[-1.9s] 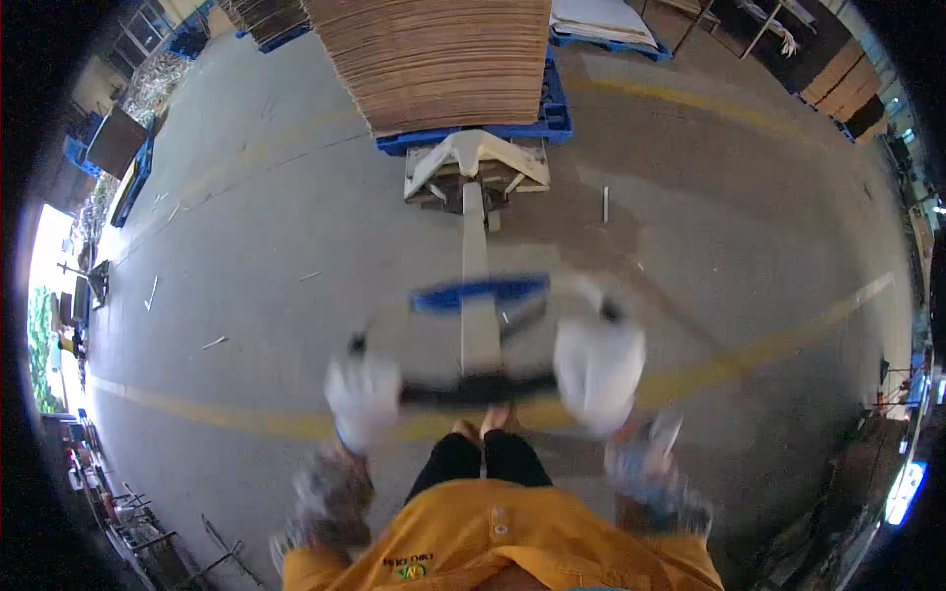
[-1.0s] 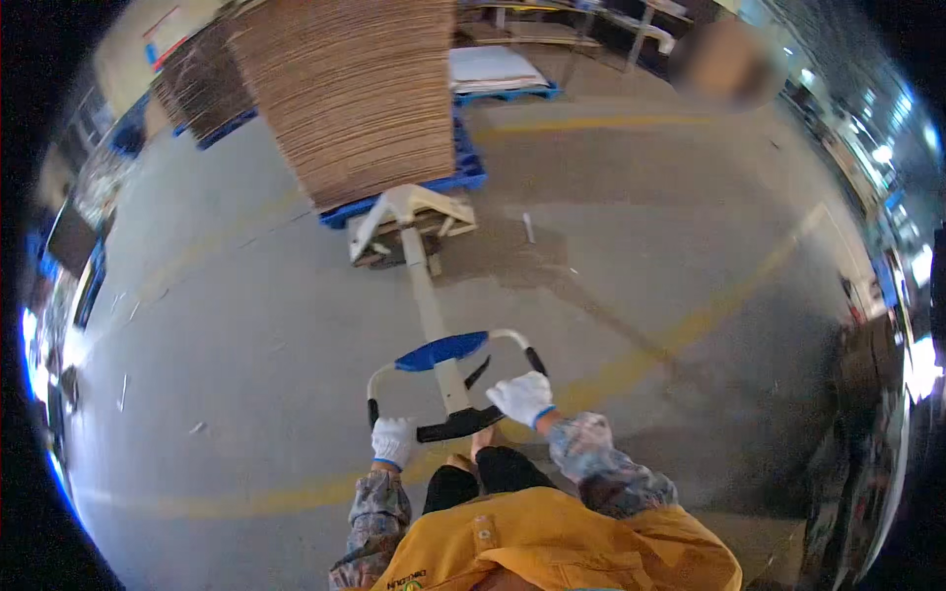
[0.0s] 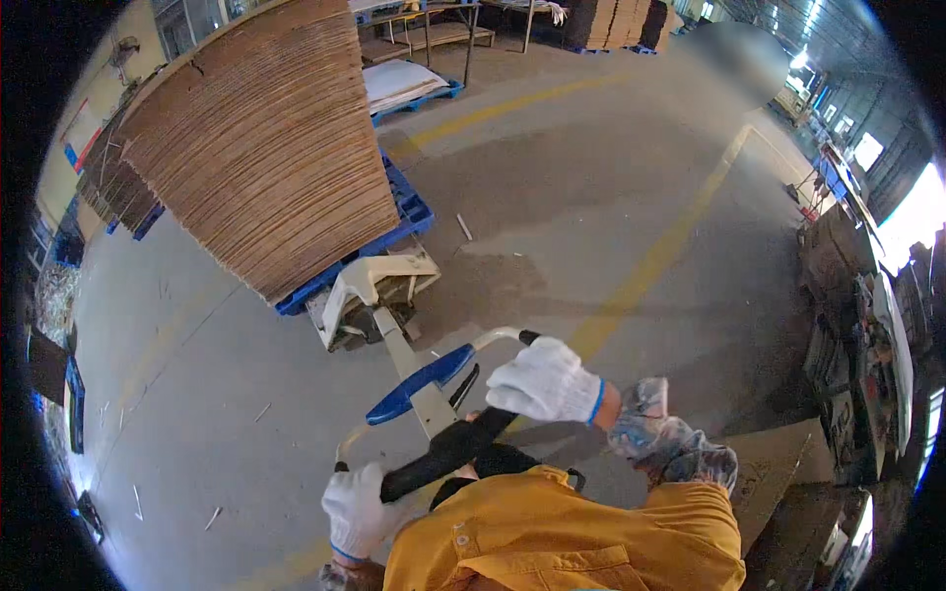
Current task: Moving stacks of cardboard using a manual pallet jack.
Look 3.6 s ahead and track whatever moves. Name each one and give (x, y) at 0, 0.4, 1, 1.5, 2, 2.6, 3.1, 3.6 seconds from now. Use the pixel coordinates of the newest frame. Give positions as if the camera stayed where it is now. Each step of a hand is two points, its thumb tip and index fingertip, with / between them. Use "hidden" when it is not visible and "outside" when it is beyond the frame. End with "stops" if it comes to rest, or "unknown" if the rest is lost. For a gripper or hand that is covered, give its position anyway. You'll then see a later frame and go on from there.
manual pallet jack: (420, 384) (382, 326) (443, 390) (526, 446) (517, 441) (535, 396) (500, 386) (509, 349)
tall stack of brown cardboard sheets: (266, 148) (261, 155) (272, 219) (264, 178) (251, 178) (299, 206) (259, 261) (205, 306)
blue plastic pallet: (362, 254) (415, 209) (365, 344) (375, 383) (322, 402) (370, 398) (336, 425) (400, 312)
left hand: (411, 495)/(383, 480) (265, 379)/(246, 364) (289, 453)/(269, 455) (409, 429)/(367, 418) (394, 318)/(359, 309) (448, 243)/(424, 235) (415, 213)/(392, 215) (398, 197)/(372, 200)
right hand: (498, 395)/(507, 385) (472, 232)/(468, 191) (549, 235)/(550, 203) (760, 279)/(759, 258) (755, 417)/(771, 355) (708, 417)/(731, 406) (686, 401)/(716, 392) (717, 315)/(742, 307)

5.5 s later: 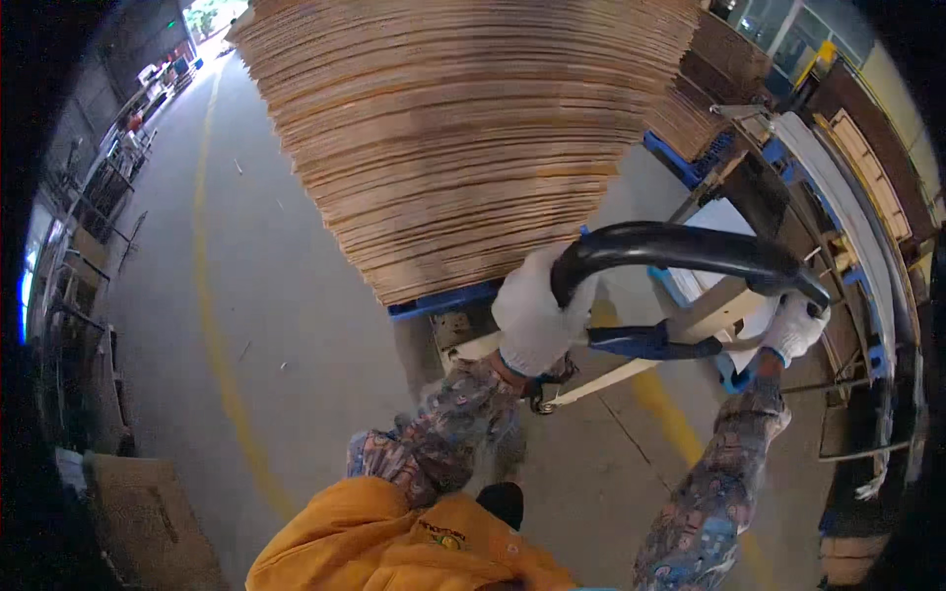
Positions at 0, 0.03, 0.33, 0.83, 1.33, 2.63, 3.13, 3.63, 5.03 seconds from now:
manual pallet jack: (658, 343) (656, 334) (594, 281) (564, 255) (560, 251) (497, 257) (468, 281) (457, 260) (409, 256)
tall stack of brown cardboard sheets: (458, 133) (452, 128) (423, 116) (446, 102) (462, 90) (457, 84) (469, 73) (480, 65) (419, 100)
blue plastic pallet: (466, 295) (462, 290) (510, 252) (498, 248) (486, 260) (576, 264) (625, 236) (623, 212) (559, 170)
left hand: (591, 272)/(563, 246) (588, 266)/(559, 242) (482, 230)/(449, 221) (456, 207)/(427, 203) (430, 202)/(405, 201) (363, 205)/(348, 207) (339, 228)/(332, 232) (322, 201)/(319, 209) (290, 236)/(291, 238)
right hand: (803, 287)/(812, 290) (804, 279)/(813, 281) (736, 184)/(751, 183) (715, 149)/(732, 149) (693, 142)/(709, 140) (619, 157)/(632, 151) (580, 196)/(595, 190) (557, 183)/(573, 177) (471, 182)/(488, 163)

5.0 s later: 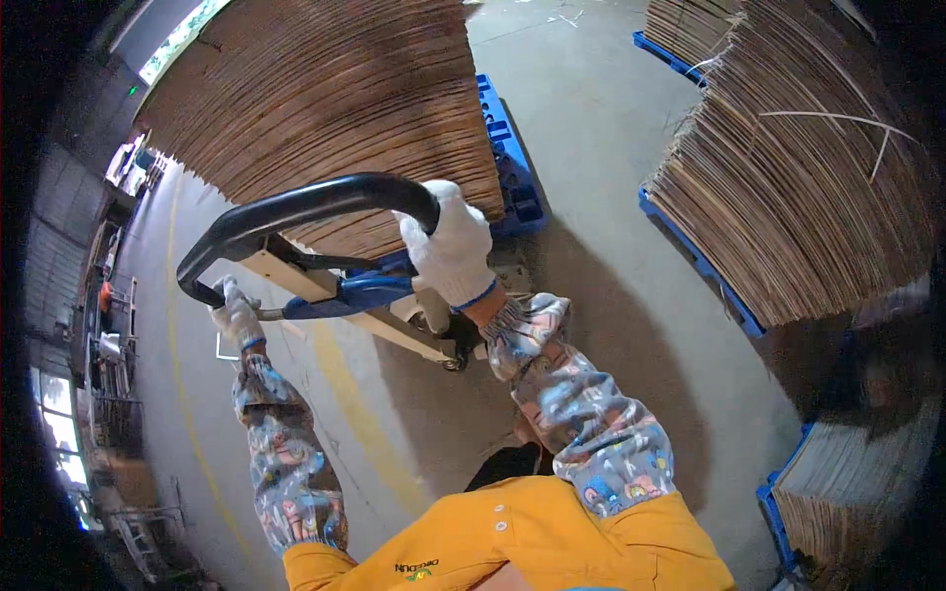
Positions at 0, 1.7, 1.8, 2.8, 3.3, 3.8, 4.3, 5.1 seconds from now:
manual pallet jack: (347, 297) (346, 317) (355, 321) (412, 387) (451, 352) (326, 393) (318, 304) (372, 132)
tall stack of brown cardboard sheets: (340, 111) (305, 133) (305, 146) (244, 244) (276, 163) (249, 161) (196, 122) outside
blue plastic pallet: (513, 177) (497, 198) (483, 171) (310, 389) (326, 335) (289, 320) (230, 310) (499, 114)
left hand: (229, 279)/(230, 280) (214, 315)/(220, 310) (222, 318)/(230, 310) (273, 390)/(260, 380) (253, 368)/(238, 357) (256, 384)/(235, 367) (177, 325)/(149, 302) (223, 156)/(221, 152)
right hand: (400, 215)/(418, 190) (422, 191)/(448, 179) (425, 197)/(452, 182) (590, 254)/(592, 269) (676, 216)/(679, 193) (578, 272)/(575, 238) (633, 76)/(578, 52) outside/(522, 2)

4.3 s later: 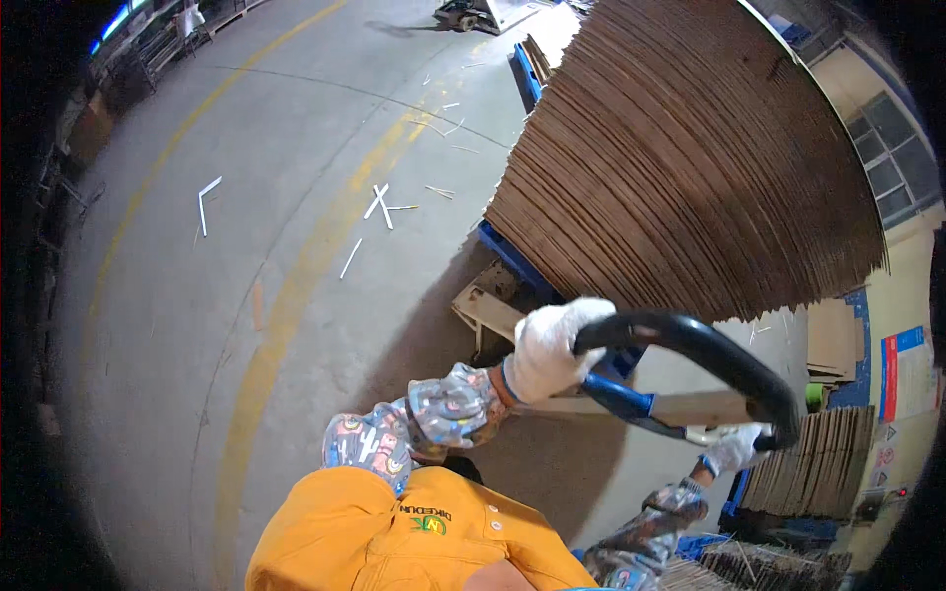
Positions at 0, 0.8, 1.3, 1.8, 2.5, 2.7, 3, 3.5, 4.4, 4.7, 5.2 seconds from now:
manual pallet jack: (628, 405) (688, 333) (705, 343) (706, 341) (740, 392) (742, 399) (742, 394) (740, 398) (713, 389) (700, 397) (707, 399)
tall stack of brown cardboard sheets: (687, 177) (757, 206) (775, 217) (773, 243) (795, 257) (794, 266) (794, 272) (791, 275) (759, 255) (770, 245) (794, 260)
blue plastic pallet: (525, 273) (726, 396) (761, 397) (759, 390) (780, 407) (784, 401) (784, 383) (798, 386) (791, 400) (796, 410) (712, 298)
left hand: (596, 346)/(609, 312) (676, 243)/(676, 235) (677, 232)/(673, 227) (657, 205)/(654, 207) (781, 333)/(825, 296) (796, 362)/(817, 335) (790, 345)/(813, 321) (804, 352)/(816, 355) (785, 349)/(799, 347) (775, 359)/(788, 360) (780, 382)/(795, 371)
right hand: (761, 449)/(765, 427) (785, 357)/(783, 362) (796, 370)/(793, 370) (796, 368)/(799, 368) (787, 380)/(795, 377) (778, 379)/(787, 373) (779, 390)/(785, 379) (768, 393)/(777, 386) (771, 373)/(758, 367) (772, 378)/(742, 381) (771, 397)/(770, 377)

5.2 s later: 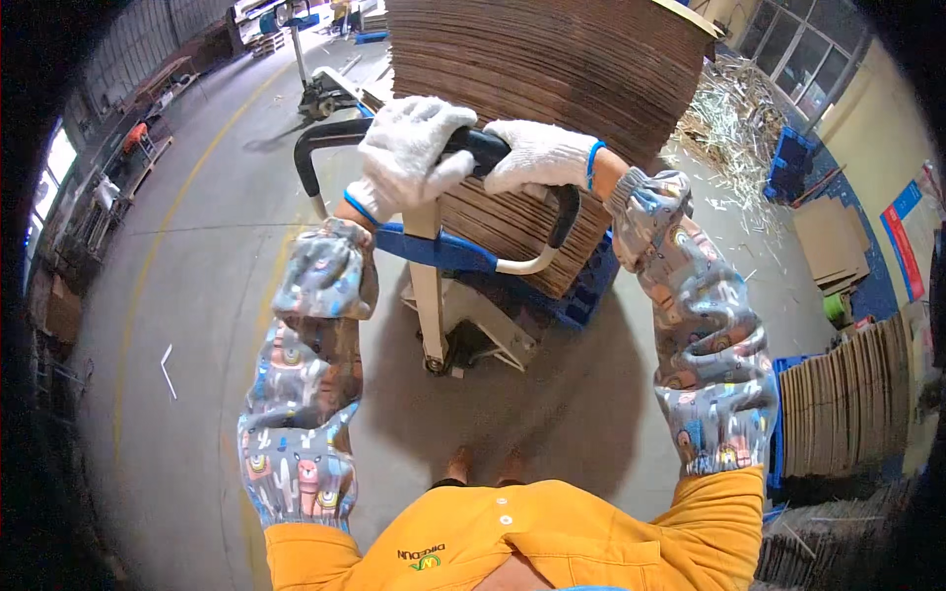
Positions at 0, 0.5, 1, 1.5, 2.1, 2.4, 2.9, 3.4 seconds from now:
manual pallet jack: (424, 248) (426, 241) (471, 215) (454, 205) (454, 209) (535, 215) (541, 206) (541, 206)
left hand: (461, 152)/(465, 122) (464, 122)/(487, 104) (494, 97)/(518, 80) (450, 72)/(456, 57) (415, 59)/(408, 55) (555, 59)/(534, 46) (714, 101)/(719, 88) (745, 65)/(758, 51)
right hand: (495, 190)/(496, 173) (500, 176)/(502, 151) (525, 162)/(521, 144) (493, 138)/(498, 126) (623, 404)/(624, 399) (644, 499)/(645, 506) (669, 435)/(669, 438) (700, 398)/(703, 400)

